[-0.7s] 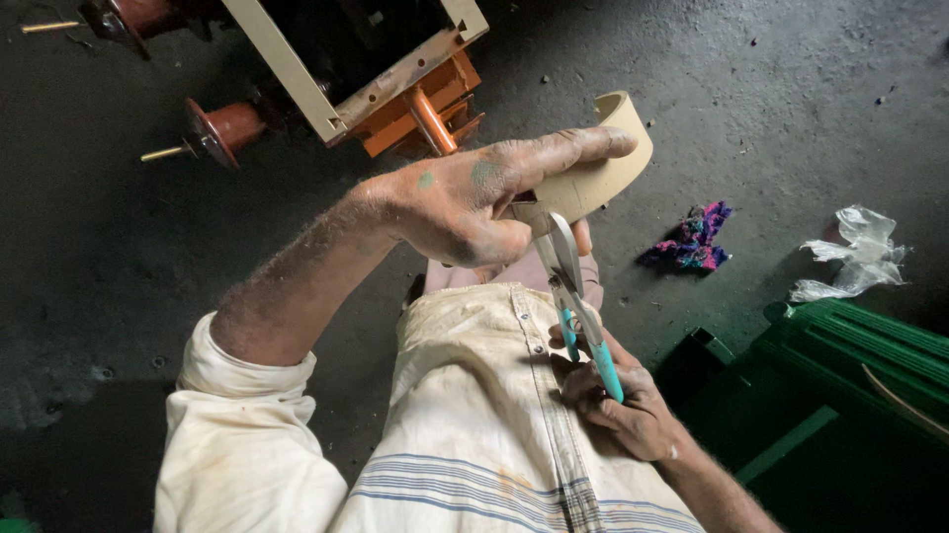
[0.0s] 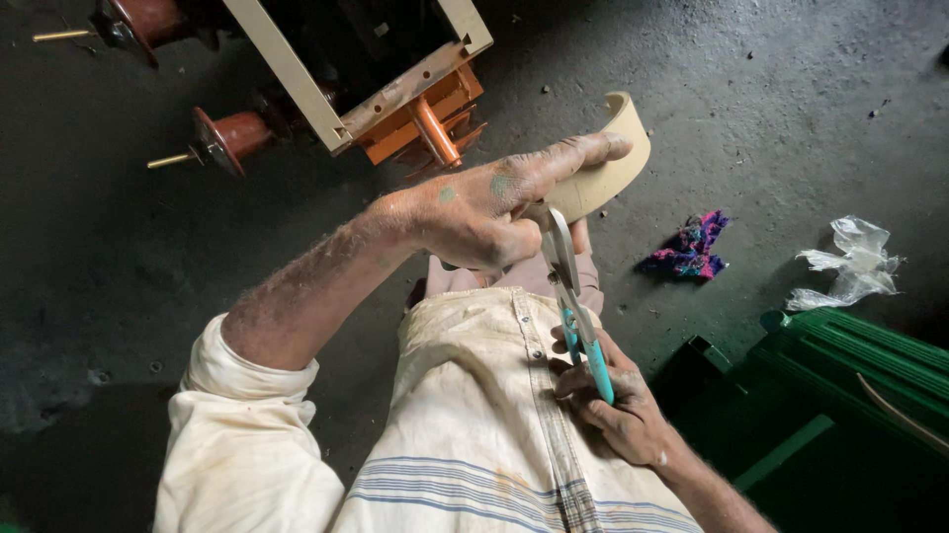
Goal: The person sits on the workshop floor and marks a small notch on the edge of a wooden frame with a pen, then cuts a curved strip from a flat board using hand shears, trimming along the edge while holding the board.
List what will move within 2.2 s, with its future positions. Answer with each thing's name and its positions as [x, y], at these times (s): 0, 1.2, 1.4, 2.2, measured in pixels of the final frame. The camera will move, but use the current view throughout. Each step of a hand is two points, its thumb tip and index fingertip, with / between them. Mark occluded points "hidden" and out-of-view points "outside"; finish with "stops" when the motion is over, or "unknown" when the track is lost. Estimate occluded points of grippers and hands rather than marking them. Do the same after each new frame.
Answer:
flexible tan board strip: [605, 169] [619, 115] [634, 142] [471, 114]
teal-handled metal shears: [572, 302] [789, 172] [767, 20] outside
left hand: [499, 241]/[609, 142] [562, 273]/[601, 139] [583, 270]/[609, 206] [417, 193]/[400, 182]
right hand: [584, 404]/[562, 394] [654, 281]/[631, 251] [716, 156]/[658, 117] [536, 59]/[538, 56]

